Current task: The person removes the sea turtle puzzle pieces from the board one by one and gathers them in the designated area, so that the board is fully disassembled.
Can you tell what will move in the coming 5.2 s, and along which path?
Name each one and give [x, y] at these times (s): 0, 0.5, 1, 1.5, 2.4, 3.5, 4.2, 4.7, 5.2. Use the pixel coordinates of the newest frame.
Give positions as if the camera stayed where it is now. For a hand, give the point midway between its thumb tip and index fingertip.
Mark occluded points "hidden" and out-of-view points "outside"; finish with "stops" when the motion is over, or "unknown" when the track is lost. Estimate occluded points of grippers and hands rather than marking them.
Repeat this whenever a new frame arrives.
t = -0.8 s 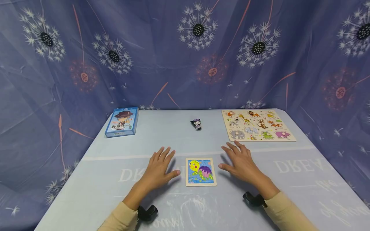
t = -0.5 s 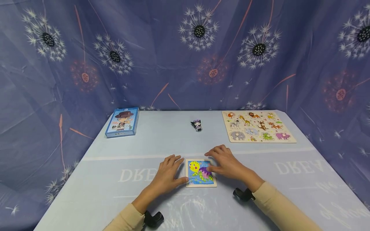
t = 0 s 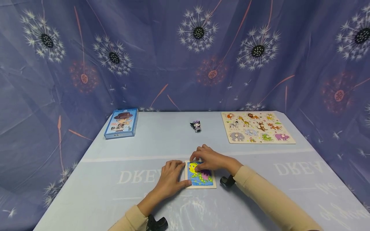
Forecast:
left hand: [188, 174] [190, 179] stops

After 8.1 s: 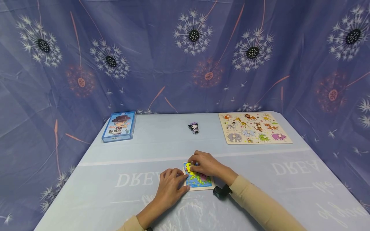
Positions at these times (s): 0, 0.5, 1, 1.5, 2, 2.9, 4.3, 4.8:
blue puzzle piece with yellow turtle face: [190, 166] [212, 160] [230, 158] stops
right hand: [189, 168] [215, 161] [234, 159] [209, 167] [197, 169] [196, 171] [195, 170] [199, 169]

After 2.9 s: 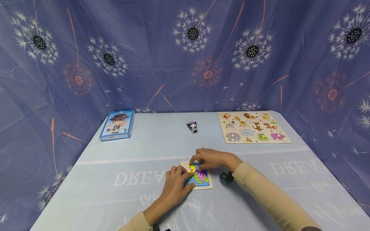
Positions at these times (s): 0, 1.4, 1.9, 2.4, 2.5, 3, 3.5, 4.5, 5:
blue puzzle piece with yellow edge: [196, 167] [195, 167] [196, 167] [196, 167] [196, 167] [196, 165] [228, 157] [238, 156] [239, 157]
right hand: [194, 170] [194, 170] [198, 168] [197, 169] [196, 169] [198, 167] [229, 159] [235, 158] [201, 170]

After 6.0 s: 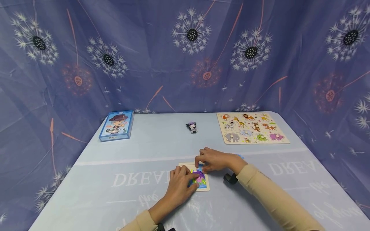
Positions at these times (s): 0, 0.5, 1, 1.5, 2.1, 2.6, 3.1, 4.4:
blue corner puzzle piece with purple tab: [200, 168] [200, 168] [200, 168] [200, 168] [201, 167] [200, 167] [201, 165] [236, 155]
right hand: [200, 172] [199, 172] [200, 173] [200, 174] [200, 167] [198, 166] [200, 165] [238, 156]

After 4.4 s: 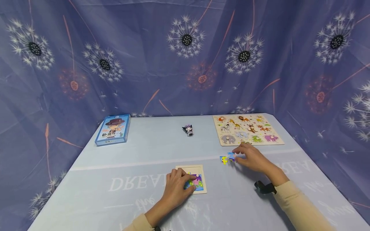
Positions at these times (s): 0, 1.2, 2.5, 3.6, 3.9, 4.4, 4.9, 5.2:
blue corner puzzle piece with purple tab: [232, 156] [245, 158] stops
blue puzzle piece with turtle flipper: hidden [181, 179] [181, 179] [181, 179] [181, 179] [181, 179] [183, 178] [198, 173]
left hand: [196, 185] [177, 179] stops
right hand: [234, 157] [219, 166] [183, 180] [183, 180] [183, 180] [182, 181] [185, 181] [201, 176]

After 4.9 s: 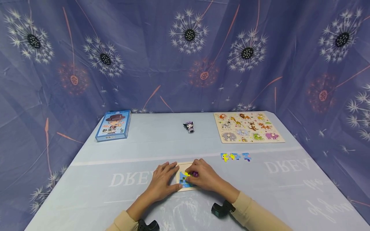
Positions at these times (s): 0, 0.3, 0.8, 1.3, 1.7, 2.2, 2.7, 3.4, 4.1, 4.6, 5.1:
blue puzzle piece with turtle flipper: [184, 175] [199, 170] [227, 166] stops
purple and yellow turtle shell puzzle piece: [192, 175] [192, 175] [192, 175] [192, 175] [192, 175] [192, 175] [192, 175] [192, 174] [191, 173] [192, 172] [231, 161]
right hand: [186, 178] [202, 174] [230, 169] [230, 168] [213, 172] [195, 175] [191, 176] [192, 176] [191, 176] [194, 174] [233, 166]

